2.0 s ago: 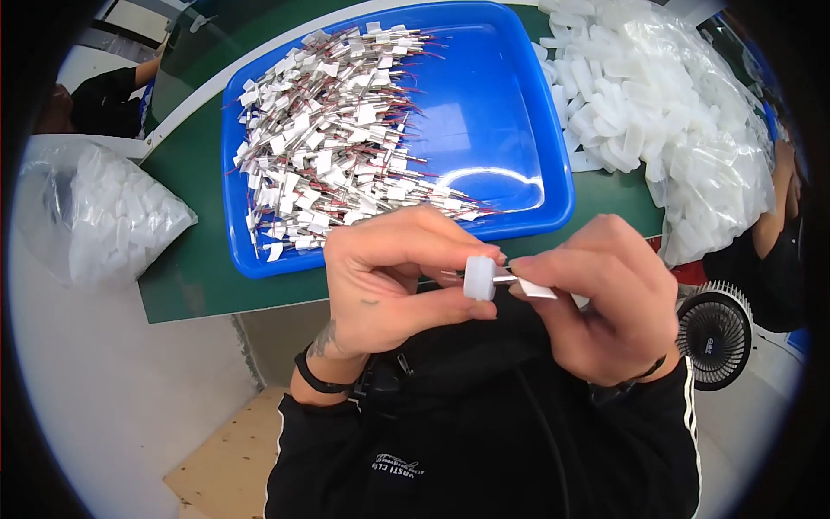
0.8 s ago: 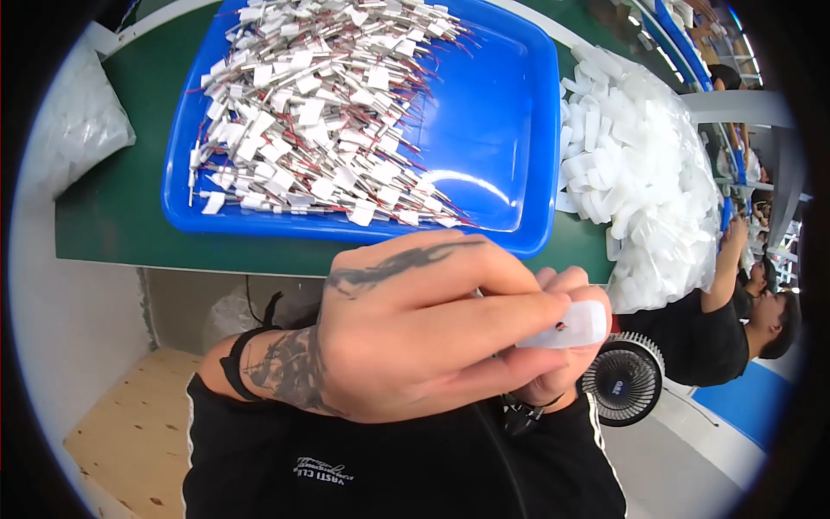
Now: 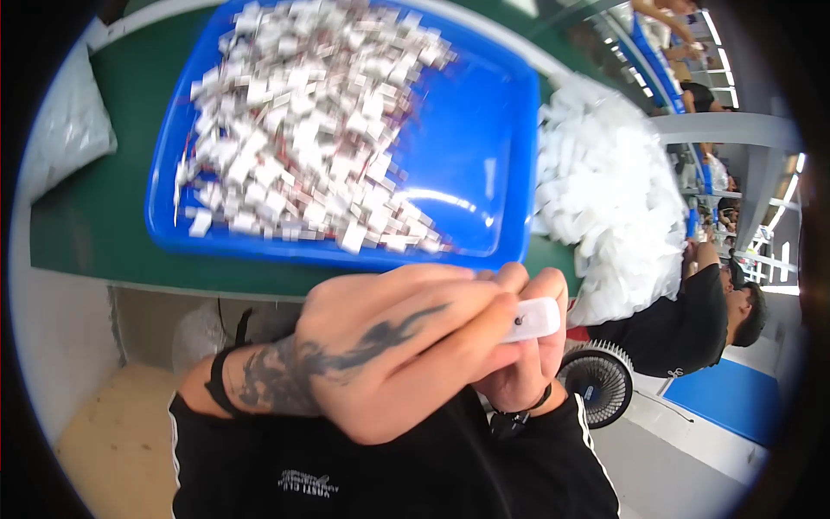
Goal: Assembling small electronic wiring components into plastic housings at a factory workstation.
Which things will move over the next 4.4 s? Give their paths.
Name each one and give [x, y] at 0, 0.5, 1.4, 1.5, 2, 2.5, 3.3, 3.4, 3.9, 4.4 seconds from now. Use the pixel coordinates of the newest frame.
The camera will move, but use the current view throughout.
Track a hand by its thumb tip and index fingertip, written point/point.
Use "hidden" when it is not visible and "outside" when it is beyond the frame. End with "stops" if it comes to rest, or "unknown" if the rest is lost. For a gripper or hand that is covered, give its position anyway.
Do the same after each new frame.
translucent white plastic housing: [532, 319] [628, 9] [628, 9] [628, 9] [628, 9] [628, 9] hidden hidden hidden hidden
metal wired component with white tab: [519, 320] [631, 29] [631, 29] [631, 29] [631, 29] [631, 29] hidden hidden hidden hidden
translucent white plastic housing: hidden hidden [339, 212] [305, 208] [235, 222] [359, 303] [386, 336] [381, 338] [339, 271] [452, 277]
metal wired component with white tab: hidden hidden hidden hidden [396, 81] [464, 235] [487, 280] [491, 290] [510, 283] [528, 294]
right hand: [538, 331]/[526, 306] [569, 99]/[571, 82] [413, 81]/[410, 64] [408, 78]/[398, 59] [408, 93]/[397, 69] [480, 245]/[462, 134] [485, 283]/[481, 266] [482, 291]/[482, 276] [503, 279]/[510, 266] [507, 301]/[506, 277]

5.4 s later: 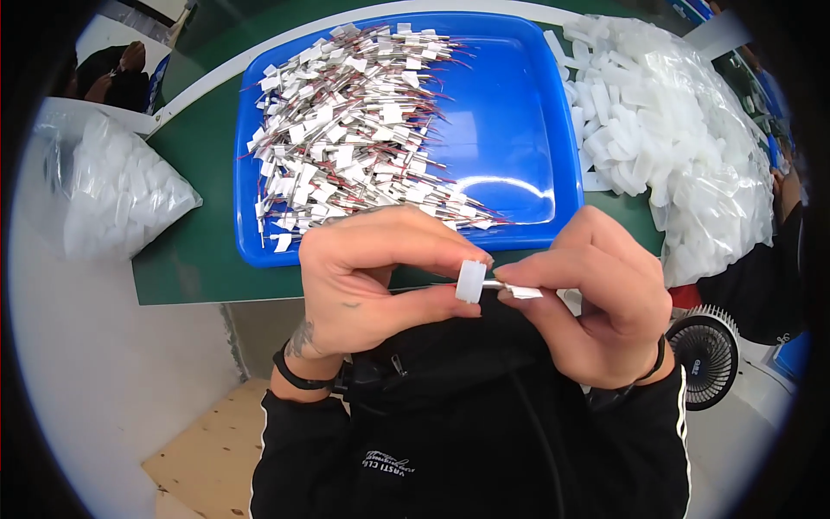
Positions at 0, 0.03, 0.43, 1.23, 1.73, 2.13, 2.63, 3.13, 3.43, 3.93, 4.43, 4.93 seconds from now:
translucent white plastic housing: [471, 282] [470, 283] [501, 283] [495, 252] outside stops
metal wired component with white tab: [511, 288] [510, 289] [544, 292] [486, 254] outside stops
translucent white plastic housing: hidden hidden hidden hidden hidden hidden [317, 214] [362, 245] [402, 255] [446, 299] [437, 242] [497, 250]
metal wired component with white tab: hidden hidden hidden hidden hidden hidden hidden [475, 134] [498, 199] [558, 230] [588, 225] [560, 294]
left hand: [473, 311]/[471, 256] [472, 309]/[472, 257] [497, 315]/[501, 256] [499, 287]/[476, 208] [203, 474]/[179, 399] [434, 275]/[427, 204] [332, 222]/[313, 172] [437, 244]/[402, 187] [462, 221]/[455, 206] [506, 264]/[502, 241] [484, 282]/[442, 199] [509, 279]/[475, 218]
right hand: [526, 288]/[517, 279] [525, 286]/[516, 277] [515, 286]/[516, 276] [527, 265]/[531, 238] [565, 42]/[565, 45] [550, 53]/[567, 54] [405, 93]/[411, 85] [484, 147]/[461, 119] [502, 226]/[491, 189] [565, 236]/[565, 202] [588, 229]/[588, 214] [553, 289]/[553, 269]

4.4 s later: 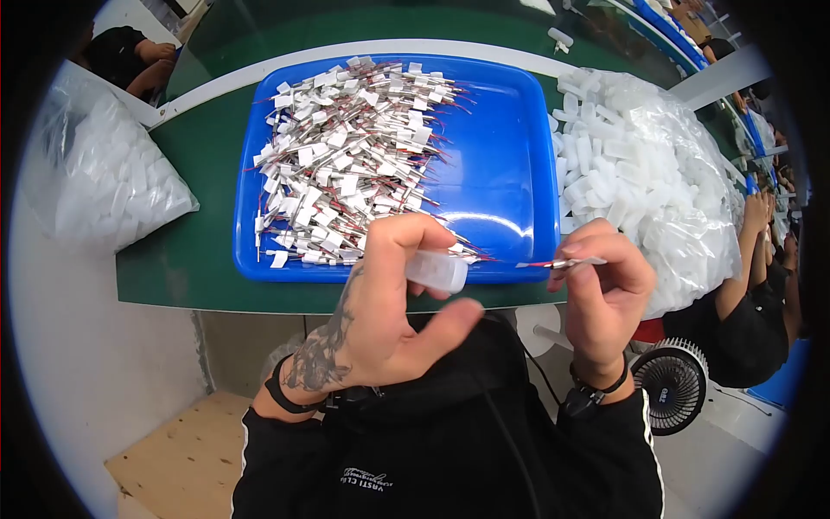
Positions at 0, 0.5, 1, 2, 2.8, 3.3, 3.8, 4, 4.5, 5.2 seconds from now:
translucent white plastic housing: [436, 270] [479, 283] [474, 323] [450, 299] [466, 311] [520, 301] [523, 312] [520, 318] [498, 301] outside
metal wired component with white tab: [565, 263] [533, 321] [505, 269] [486, 306] [494, 318] [547, 311] [530, 315] [524, 267] [497, 139] [448, 12]
left hand: [473, 307]/[444, 232] [495, 306]/[472, 251] [473, 344]/[476, 302] [460, 331]/[439, 263] [460, 340]/[461, 290] [497, 332]/[490, 285] [528, 343]/[535, 292] [523, 347]/[537, 305] [495, 332]/[498, 279] [256, 451]/[129, 280]
right hand: [566, 267]/[567, 254] [534, 316]/[534, 298] [516, 272]/[495, 269] [504, 308]/[503, 292] [506, 317]/[506, 308] [510, 313]/[522, 299] [535, 319]/[543, 304] [537, 324]/[542, 316] [526, 320]/[522, 302] [574, 72]/[576, 66]

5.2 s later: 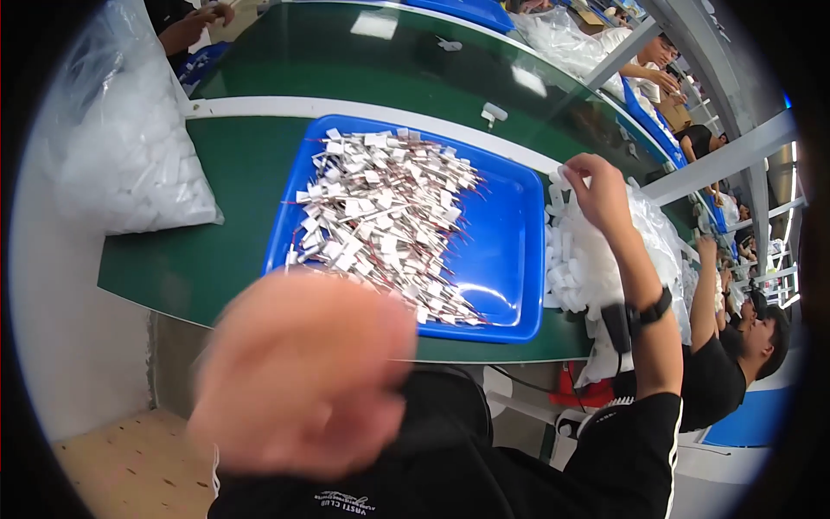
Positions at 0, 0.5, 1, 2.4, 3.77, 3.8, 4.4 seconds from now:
translucent white plastic housing: hidden [377, 282] [429, 305] [449, 330] [489, 336] [490, 336] [476, 327]
metal wired component with white tab: hidden hidden [482, 276] [507, 313] [529, 357] [530, 355] [518, 342]
left hand: [402, 440]/[393, 286] [402, 281]/[413, 289] [484, 309]/[477, 308] [493, 339]/[492, 340] [494, 353]/[492, 311] [496, 353]/[490, 307] [484, 347]/[475, 296]
right hand: [564, 174]/[566, 169] [456, 210]/[459, 202] [503, 285]/[498, 273] [519, 312]/[519, 277] [520, 360]/[509, 355] [518, 362]/[507, 357] [513, 346]/[502, 339]

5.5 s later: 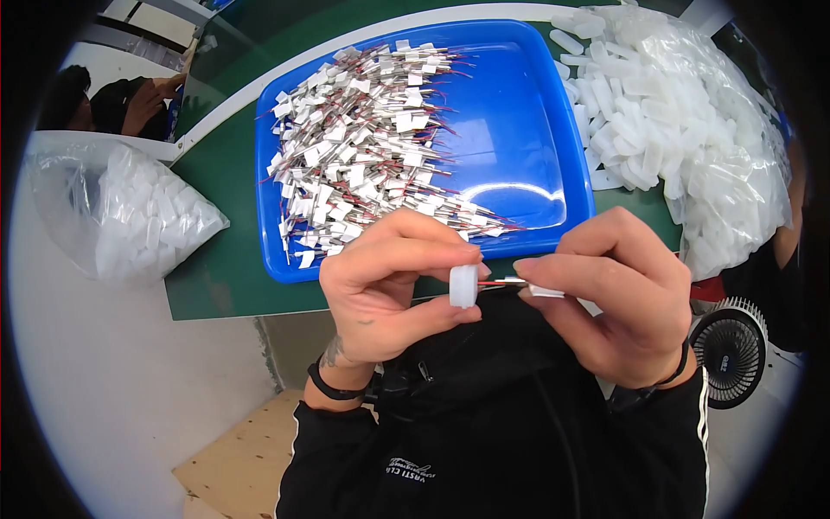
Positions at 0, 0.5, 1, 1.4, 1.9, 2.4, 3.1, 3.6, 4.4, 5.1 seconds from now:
translucent white plastic housing: [463, 285] [483, 292] [555, 295] [575, 289] [560, 188] hidden hidden hidden hidden hidden
metal wired component with white tab: [524, 284] [520, 290] [595, 285] [582, 244] [561, 190] hidden hidden hidden hidden hidden
translucent white plastic housing: hidden hidden hidden hidden hidden hidden [359, 214] [441, 212] [427, 249] [435, 248]
metal wired component with white tab: hidden hidden hidden hidden hidden hidden [429, 110] [594, 170] [564, 238] [557, 266]
left hand: [472, 310]/[467, 248] [487, 311]/[492, 270] [540, 321]/[532, 256] [561, 333]/[563, 267] [495, 297]/[458, 221] [206, 447]/[129, 331] [374, 239]/[346, 199] [425, 208]/[439, 189] [501, 247]/[494, 214] [436, 283]/[447, 207]
right hand: [540, 288]/[532, 268] [530, 295]/[526, 280] [549, 302]/[555, 282] [574, 303]/[580, 282] [581, 183]/[578, 173] [570, 34]/[571, 20] [445, 102]/[439, 89] [593, 184]/[585, 167] [557, 246]/[554, 230] [549, 267]/[556, 249]

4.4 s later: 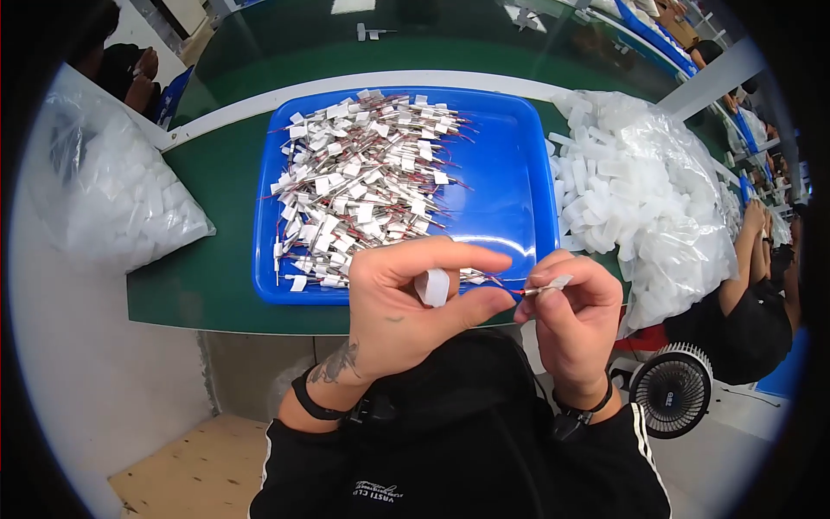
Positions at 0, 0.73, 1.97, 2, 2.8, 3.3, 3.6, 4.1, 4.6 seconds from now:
translucent white plastic housing: [434, 287] [458, 286] [474, 296] [473, 296] [491, 306] [492, 306] [492, 315] [535, 312] [519, 312]
metal wired component with white tab: [545, 287] [540, 308] [542, 314] [543, 312] [527, 315] [521, 315] [521, 322] [560, 318] [516, 314]
left hand: [496, 291]/[495, 264] [451, 314]/[464, 254] [449, 320]/[470, 268] [449, 320]/[470, 269] [482, 341]/[491, 278] [472, 327]/[479, 277] [473, 337]/[487, 293] [513, 337]/[509, 307] [547, 348]/[552, 295]
right hand: [539, 292]/[537, 280] [529, 309]/[540, 294] [527, 320]/[535, 309] [528, 320]/[536, 310] [519, 323]/[528, 309] [511, 323]/[517, 309] [508, 328]/[519, 318] [526, 330]/[538, 318] [549, 328]/[557, 324]

